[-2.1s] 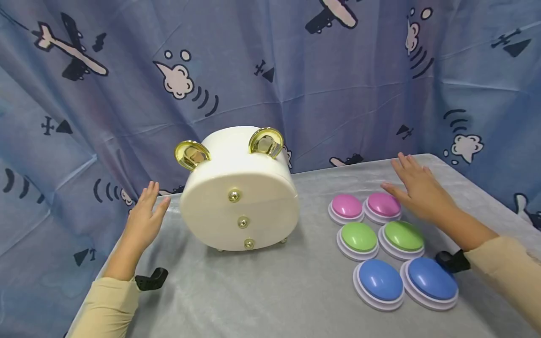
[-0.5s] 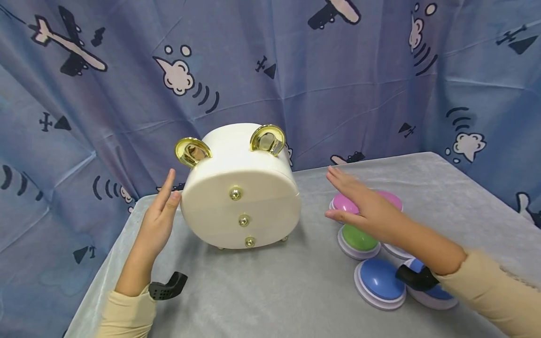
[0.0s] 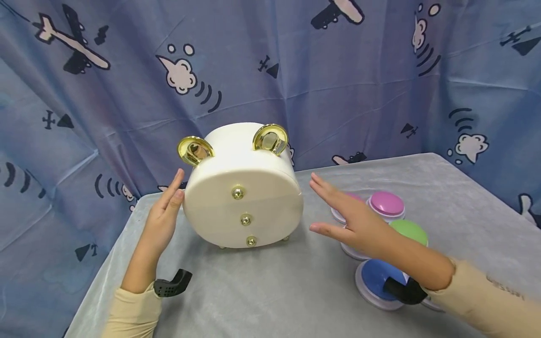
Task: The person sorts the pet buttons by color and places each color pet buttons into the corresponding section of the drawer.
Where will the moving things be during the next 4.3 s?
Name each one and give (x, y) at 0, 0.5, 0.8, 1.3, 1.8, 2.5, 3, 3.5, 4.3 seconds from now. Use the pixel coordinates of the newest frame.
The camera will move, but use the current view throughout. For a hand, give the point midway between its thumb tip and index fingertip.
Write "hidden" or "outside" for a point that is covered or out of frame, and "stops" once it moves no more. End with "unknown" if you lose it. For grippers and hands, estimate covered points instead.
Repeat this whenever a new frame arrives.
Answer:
right hand: (318, 203) (306, 217) (291, 226) (272, 222) (258, 209) (246, 194) (241, 190) (243, 189) (241, 203)

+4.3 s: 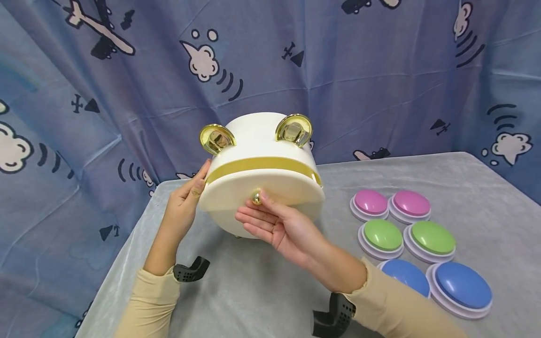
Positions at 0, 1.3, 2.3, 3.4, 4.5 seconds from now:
white drawer with gold knob: (260, 190) (260, 211) (261, 228) (259, 243) (259, 243)
right hand: (262, 197) (264, 220) (263, 238) (261, 259) (259, 260)

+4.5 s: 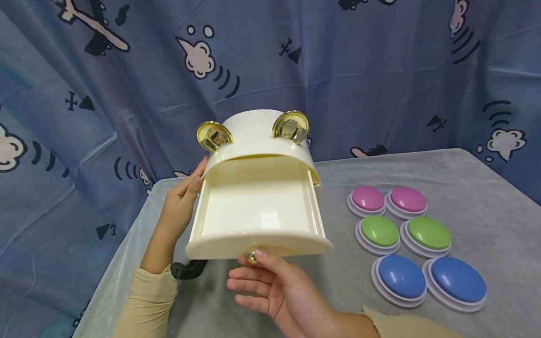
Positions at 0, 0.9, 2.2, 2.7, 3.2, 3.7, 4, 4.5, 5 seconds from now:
right hand: (257, 257) (248, 271) (312, 230) (363, 169) (380, 156) (380, 168) (377, 176) (375, 187) (371, 194)

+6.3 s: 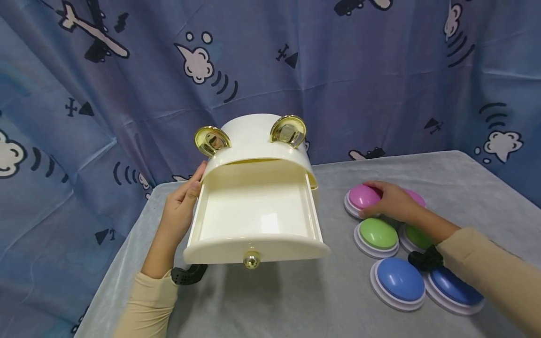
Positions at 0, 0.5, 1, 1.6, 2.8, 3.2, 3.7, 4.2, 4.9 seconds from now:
pink pet button: (363, 199) (358, 195) (356, 194) (352, 186) (297, 183) (269, 191) (243, 193) (233, 203) (230, 209)
right hand: (368, 197) (362, 192) (360, 191) (356, 183) (300, 181) (273, 190) (247, 193) (238, 202) (234, 208)

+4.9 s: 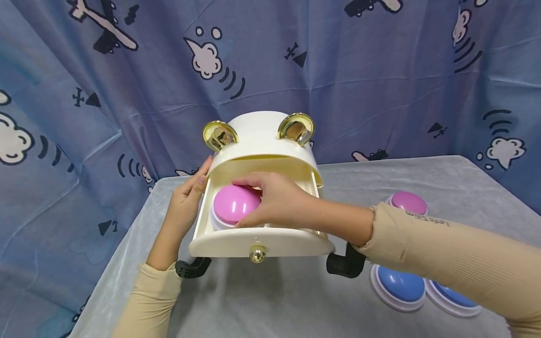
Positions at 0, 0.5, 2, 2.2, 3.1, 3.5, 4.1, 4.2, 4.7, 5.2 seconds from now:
right hand: (241, 204) (237, 204) (299, 184) (331, 179) (389, 173) (409, 167) (421, 175) (425, 178) unknown

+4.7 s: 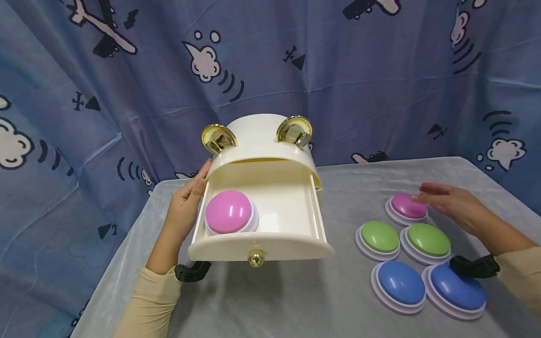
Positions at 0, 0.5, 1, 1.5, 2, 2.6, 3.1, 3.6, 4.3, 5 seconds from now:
pink pet button: (407, 207) (407, 207) (407, 207) (407, 207) (405, 203) (391, 193) (366, 192) (360, 187) (350, 184) (329, 184)

